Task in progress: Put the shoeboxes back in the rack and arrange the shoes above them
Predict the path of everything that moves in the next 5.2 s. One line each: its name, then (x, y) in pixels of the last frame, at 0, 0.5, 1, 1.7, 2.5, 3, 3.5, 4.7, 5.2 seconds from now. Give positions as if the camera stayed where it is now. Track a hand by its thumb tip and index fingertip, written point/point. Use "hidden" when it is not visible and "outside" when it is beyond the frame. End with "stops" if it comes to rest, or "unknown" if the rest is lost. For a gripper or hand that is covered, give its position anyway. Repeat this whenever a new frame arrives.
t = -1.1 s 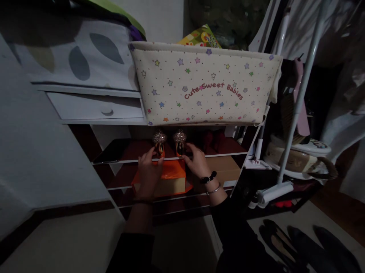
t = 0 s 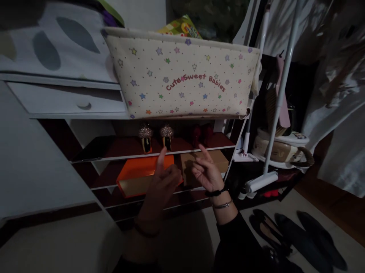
brown cardboard shoebox: (197, 168) (197, 168) (197, 168) (197, 168) (199, 166) (207, 166) (209, 167) (220, 215) (219, 206)
left hand: (180, 172)/(166, 149) (168, 221)/(148, 163) (170, 223)/(144, 159) (182, 191)/(169, 208) (186, 184)/(187, 182) (196, 193)/(197, 188) (199, 194)/(201, 190) (166, 194)/(165, 196) (166, 194)/(166, 196)
right hand: (197, 161)/(199, 144) (209, 193)/(214, 144) (214, 195)/(215, 144) (210, 168)/(217, 181) (203, 174)/(202, 163) (206, 180)/(213, 162) (208, 187)/(207, 171) (241, 263)/(267, 241) (256, 232)/(246, 221)

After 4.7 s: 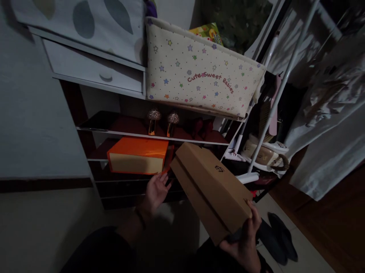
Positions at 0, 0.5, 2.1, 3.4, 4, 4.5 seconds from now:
brown cardboard shoebox: (212, 190) (209, 189) (199, 159) (193, 159) stops
orange shoebox: (139, 155) (139, 155) (139, 155) (122, 190) (136, 187) (141, 178)
left hand: (161, 174)/(161, 175) (162, 175)/(162, 175) (152, 175)/(153, 176) unknown
right hand: (220, 232)/(245, 212) (235, 213)/(228, 206) (213, 166)/(210, 172) (133, 227)/(132, 202) (158, 217)/(181, 183) (162, 197)/(171, 184)

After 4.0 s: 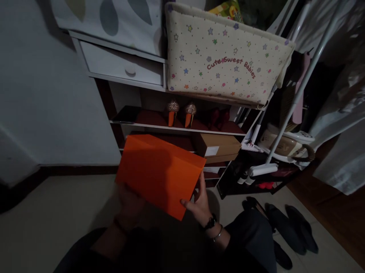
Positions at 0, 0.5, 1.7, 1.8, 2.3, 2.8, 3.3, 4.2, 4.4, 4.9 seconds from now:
orange shoebox: (160, 173) (162, 165) (159, 144) (158, 144) (157, 145) (152, 145) (152, 143) (156, 144) stops
glittery high-heeled shoe: (173, 111) (173, 111) (173, 111) (173, 111) (173, 111) (165, 110) (159, 117) stops
glittery high-heeled shoe: (190, 113) (190, 113) (190, 113) (190, 113) (188, 112) (188, 113) (185, 113) (181, 114) stops
dark red high-heeled shoe: (213, 118) (213, 118) (215, 116) (213, 116) (202, 118) stops
left hand: (127, 174)/(138, 167) (148, 168)/(137, 161) (160, 161)/(151, 153) (160, 161)/(150, 154) (158, 161)/(149, 155) (156, 161)/(147, 155) (155, 161)/(149, 155) (156, 162)/(149, 154) stops
right hand: (183, 197)/(200, 170) (185, 181)/(191, 170) (214, 117)/(219, 112) (208, 117)/(213, 110) (188, 118)/(186, 106) (165, 113)/(158, 98) (177, 119)/(181, 102) (203, 123)/(205, 107) (218, 122)/(222, 108) (231, 120)/(238, 119)

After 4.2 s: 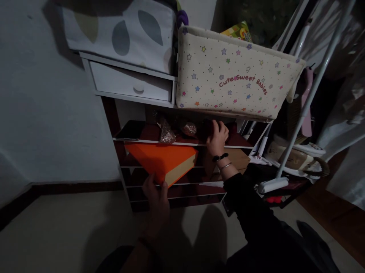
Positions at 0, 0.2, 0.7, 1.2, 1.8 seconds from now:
dark red high-heeled shoe: (232, 133) (228, 131) (236, 136) (237, 136) (241, 137)
right hand: (212, 138)/(213, 121) (227, 136)/(231, 122) (239, 133)/(245, 132) (240, 138)/(242, 132) (214, 141)/(215, 138)

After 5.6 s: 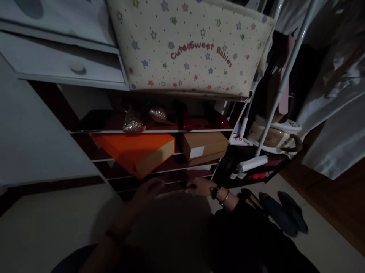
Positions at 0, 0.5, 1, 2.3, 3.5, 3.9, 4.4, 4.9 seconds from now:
brown cardboard shoebox: (205, 147) (205, 147) (205, 147) (205, 147) (205, 147) (203, 147) (200, 150) (198, 156)
left hand: (165, 185)/(163, 186) (179, 152)/(174, 163) (153, 136)/(156, 164) (171, 148)/(159, 165) unknown
right hand: (185, 194)/(187, 194) (184, 157)/(185, 167) (215, 133)/(209, 155) (204, 138)/(201, 161) (218, 142)/(218, 147) (201, 154)/(206, 141) (196, 166)/(204, 148) (196, 182)/(194, 161)

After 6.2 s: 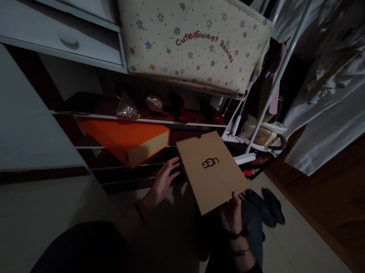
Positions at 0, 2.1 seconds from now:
brown cardboard shoebox: (212, 171) (198, 142)
left hand: (172, 160)/(178, 159) (120, 167)/(126, 169)
right hand: (233, 191)/(228, 185) (159, 169)/(168, 153)

